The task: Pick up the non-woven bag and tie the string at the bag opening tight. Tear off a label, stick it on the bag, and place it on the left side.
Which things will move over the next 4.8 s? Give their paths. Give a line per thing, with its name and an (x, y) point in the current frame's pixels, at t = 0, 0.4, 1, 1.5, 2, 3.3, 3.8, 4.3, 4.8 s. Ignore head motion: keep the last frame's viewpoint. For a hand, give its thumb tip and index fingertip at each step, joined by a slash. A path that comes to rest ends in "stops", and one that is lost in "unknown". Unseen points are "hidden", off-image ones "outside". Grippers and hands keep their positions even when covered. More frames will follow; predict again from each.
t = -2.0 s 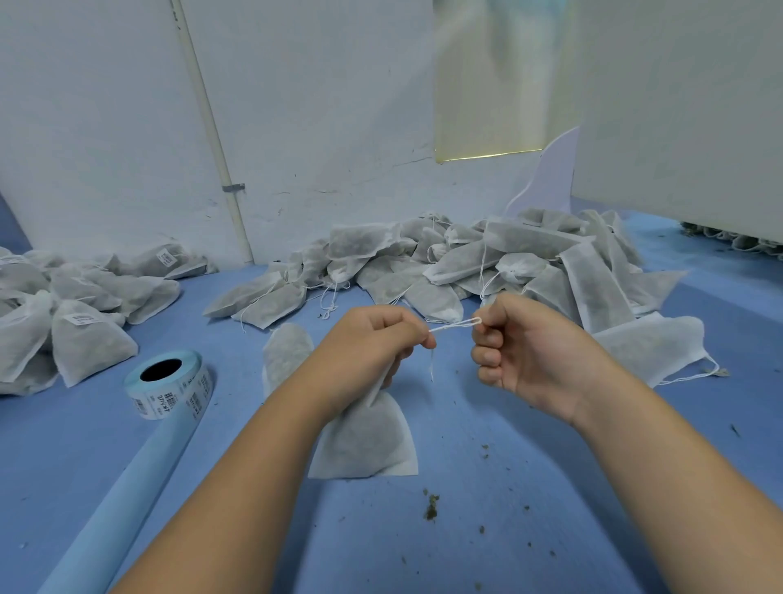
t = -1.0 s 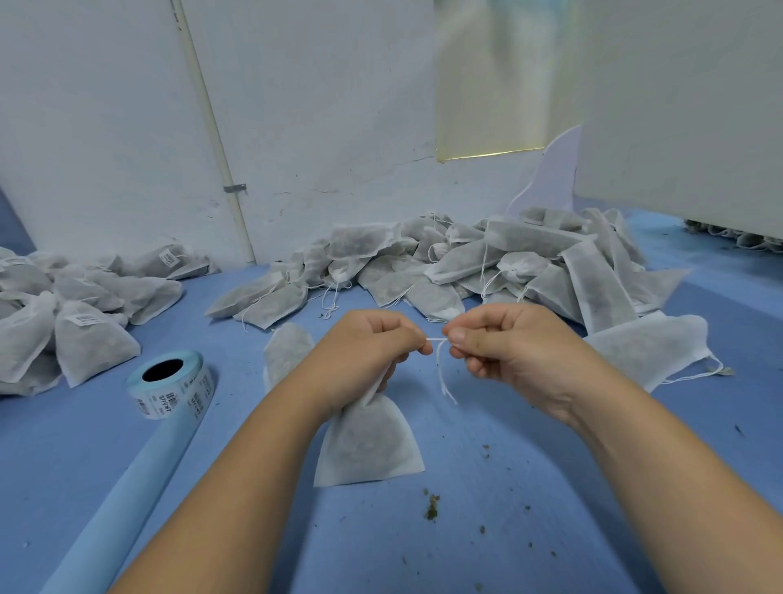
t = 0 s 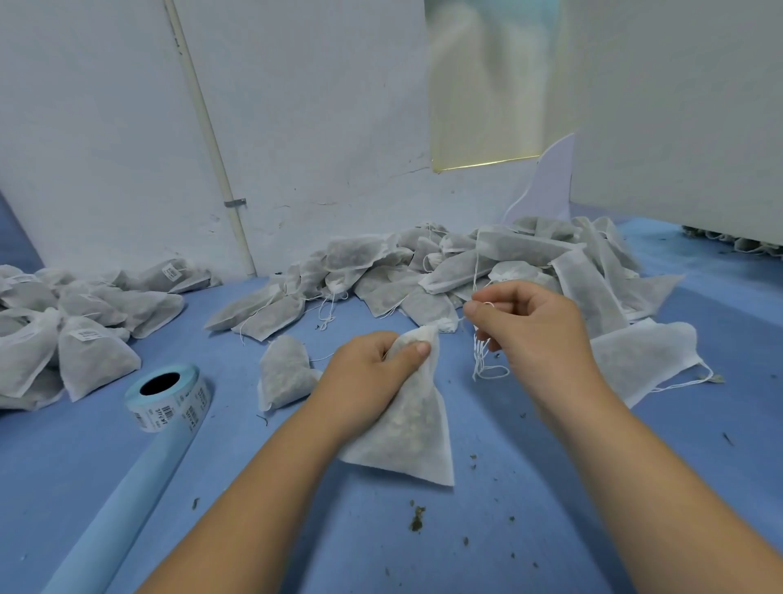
white non-woven drawstring bag: (407, 416) (419, 398) (421, 385) (399, 393) (129, 405) (92, 467) (30, 517) (15, 502) outside
blue roll of barcode labels: (164, 397) (164, 397) (164, 397) (164, 397) hidden (146, 395) (113, 410) (105, 420) (94, 425)
left hand: (424, 339)/(396, 374) (414, 330)/(400, 354) (416, 333)/(428, 346) (386, 350)/(391, 355) (108, 379)/(127, 367) (123, 431)/(147, 428) (65, 480)/(78, 485) (44, 474)/(70, 465) (19, 499)/(43, 497)
right hand: (465, 306)/(473, 304) (425, 344)/(417, 334) (429, 343)/(407, 307) (424, 343)/(400, 320) (320, 417)/(298, 428) (158, 429)/(168, 388) (82, 484)/(81, 456) (66, 512)/(77, 468) (84, 502)/(85, 507)

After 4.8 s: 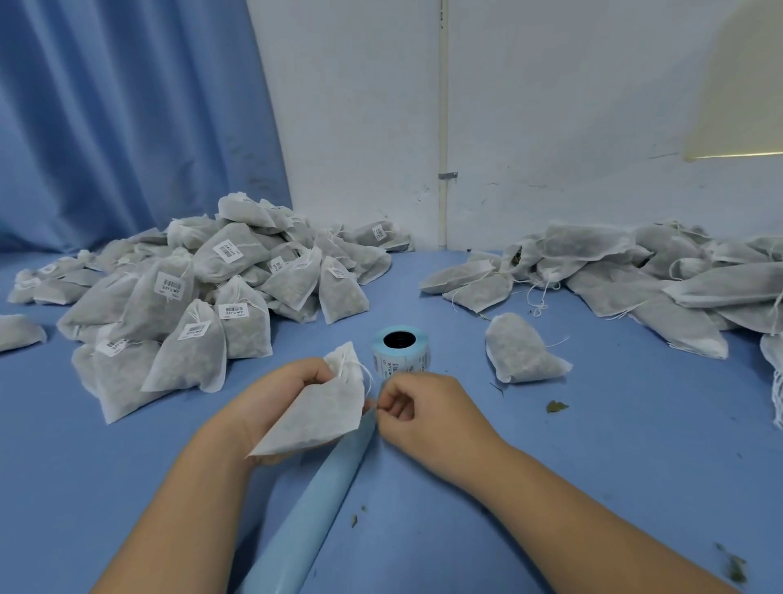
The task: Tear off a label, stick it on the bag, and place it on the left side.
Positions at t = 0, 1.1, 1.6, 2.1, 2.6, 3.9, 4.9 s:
white non-woven drawstring bag: (318, 413) (332, 430) (338, 439) (333, 438) (339, 438) (481, 426) (531, 451)
white barcode label: hidden hidden hidden hidden hidden (547, 362) (531, 390)
blue roll of barcode labels: (400, 353) (395, 355) (397, 356) (397, 355) (397, 355) (424, 359) (424, 359)
left hand: (338, 392)/(353, 396) (343, 389)/(346, 396) (348, 383)/(328, 396) (345, 381)/(332, 395) (349, 377)/(333, 391) (474, 370)/(463, 373) (507, 394)/(506, 390)
right hand: (375, 411)/(379, 415) (373, 411)/(379, 426) (375, 403)/(384, 427) (372, 393)/(383, 413) (378, 396)/(386, 416) (561, 376)/(568, 389) (530, 399)/(540, 404)

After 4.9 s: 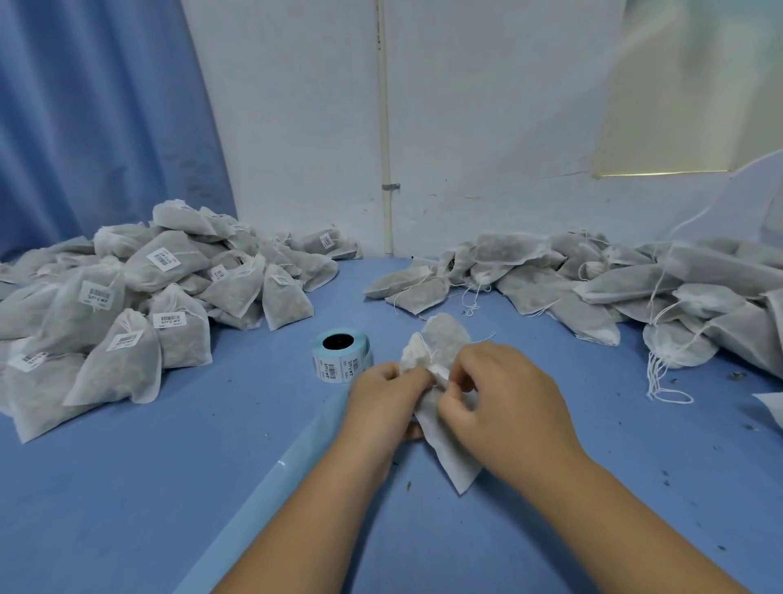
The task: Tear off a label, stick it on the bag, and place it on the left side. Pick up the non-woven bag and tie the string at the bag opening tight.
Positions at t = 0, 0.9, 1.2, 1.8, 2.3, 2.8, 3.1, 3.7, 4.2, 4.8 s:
white non-woven drawstring bag: (445, 429) (448, 419) (455, 435) (429, 399) (353, 359) (237, 300) (238, 334) stops
white barcode label: (439, 374) (436, 382) (443, 393) (421, 352) (344, 328) (219, 284) (229, 319) stops
left hand: (431, 383)/(430, 380) (428, 365)/(443, 380) (447, 365)/(452, 375) (418, 347)/(433, 353) (327, 331)/(348, 339) (225, 316)/(224, 322) (215, 320)/(216, 313) (506, 321)/(513, 326) (524, 371)/(546, 369) (529, 372)/(551, 368)
right hand: (446, 384)/(455, 388) (443, 371)/(432, 377) (435, 374)/(441, 381) (435, 357)/(427, 380) (343, 354)/(342, 371) (266, 313)/(268, 322) (305, 336)/(301, 346) (517, 362)/(506, 366) (601, 353)/(589, 346) (610, 342)/(593, 340)

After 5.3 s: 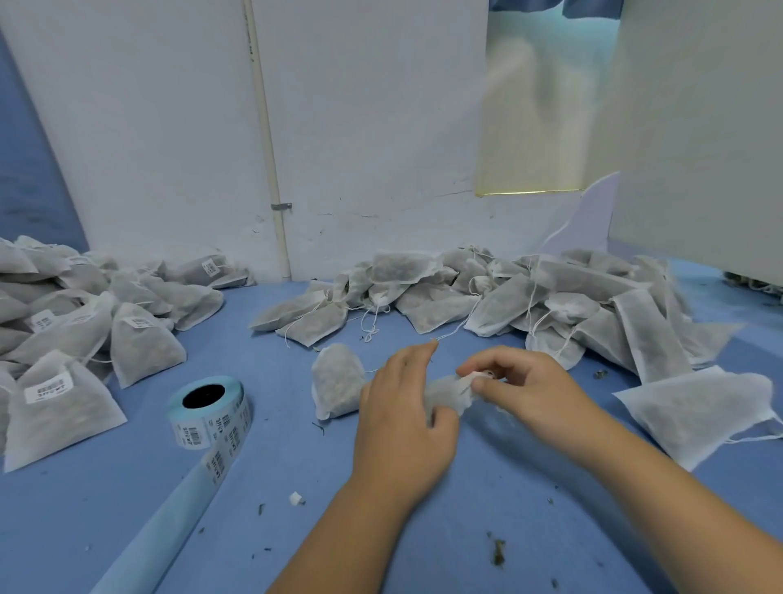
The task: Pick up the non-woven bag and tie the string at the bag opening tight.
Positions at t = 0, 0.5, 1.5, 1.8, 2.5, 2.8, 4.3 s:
white non-woven drawstring bag: (448, 394) (464, 427) (349, 457) (353, 450) (354, 453) (413, 482) hidden
left hand: (442, 405)/(440, 341) (449, 398)/(457, 379) (430, 424)/(468, 434) (448, 418)/(472, 433) (453, 406)/(467, 430) (454, 403)/(467, 431) (430, 370)/(440, 395)
right hand: (469, 382)/(456, 375) (472, 401)/(465, 388) (492, 389)/(497, 404) (500, 392)/(514, 402) (475, 389)/(460, 369) (470, 407)/(467, 423) (436, 422)/(435, 439)

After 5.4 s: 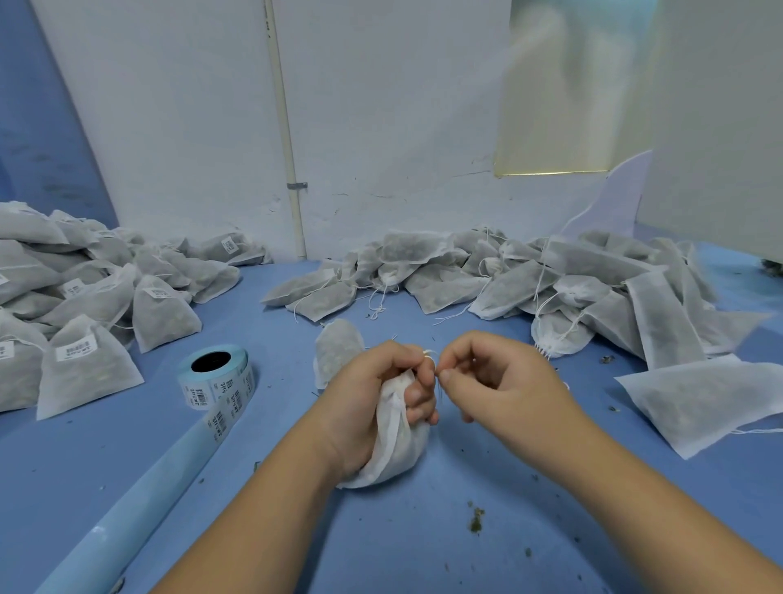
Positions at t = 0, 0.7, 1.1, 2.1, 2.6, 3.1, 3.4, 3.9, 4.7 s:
white non-woven drawstring bag: (391, 438) (389, 447) (378, 447) (370, 460) (377, 456) (374, 455) (378, 454) (380, 453) (370, 467)
left hand: (427, 357)/(428, 384) (450, 381)/(453, 414) (453, 385)/(459, 405) (441, 373)/(435, 396) (445, 380)/(446, 390) (435, 363)/(435, 397) (447, 360)/(442, 400) (438, 354)/(438, 386) (444, 360)/(440, 375)
right hand: (439, 376)/(437, 382) (453, 394)/(455, 399) (468, 408)/(460, 411) (435, 381)/(425, 385) (442, 395)/(446, 413) (443, 388)/(439, 401) (438, 379)/(443, 393) (433, 374)/(427, 387) (479, 342)/(489, 350)

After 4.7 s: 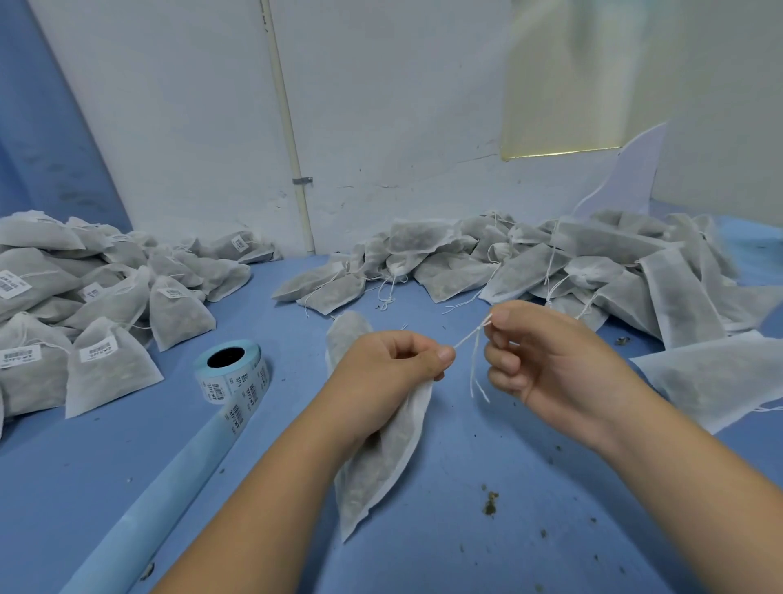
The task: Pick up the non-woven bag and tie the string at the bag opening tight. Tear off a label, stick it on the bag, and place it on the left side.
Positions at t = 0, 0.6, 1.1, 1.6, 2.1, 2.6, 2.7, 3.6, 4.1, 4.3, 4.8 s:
white non-woven drawstring bag: (383, 453) (380, 454) (369, 450) (371, 450) (380, 450) (416, 427) (421, 430) (405, 418) (116, 426) (118, 444) (127, 450)
left hand: (453, 347)/(449, 361) (449, 346)/(445, 363) (437, 349)/(429, 363) (438, 359)/(430, 384) (429, 393)/(414, 407) (409, 351)/(388, 366) (408, 351)/(388, 366) (413, 389)/(413, 374) (138, 396)/(174, 380) (147, 419)/(173, 402) (160, 427)/(185, 416)
right hand: (487, 326)/(498, 334) (491, 319)/(511, 331) (497, 353)/(517, 358) (490, 351)/(522, 353) (492, 321)/(523, 336) (427, 395)/(444, 395) (428, 397)/(436, 398) (425, 404)/(409, 391) (322, 409)/(293, 405) (251, 395)/(232, 402) (222, 421)/(214, 422)

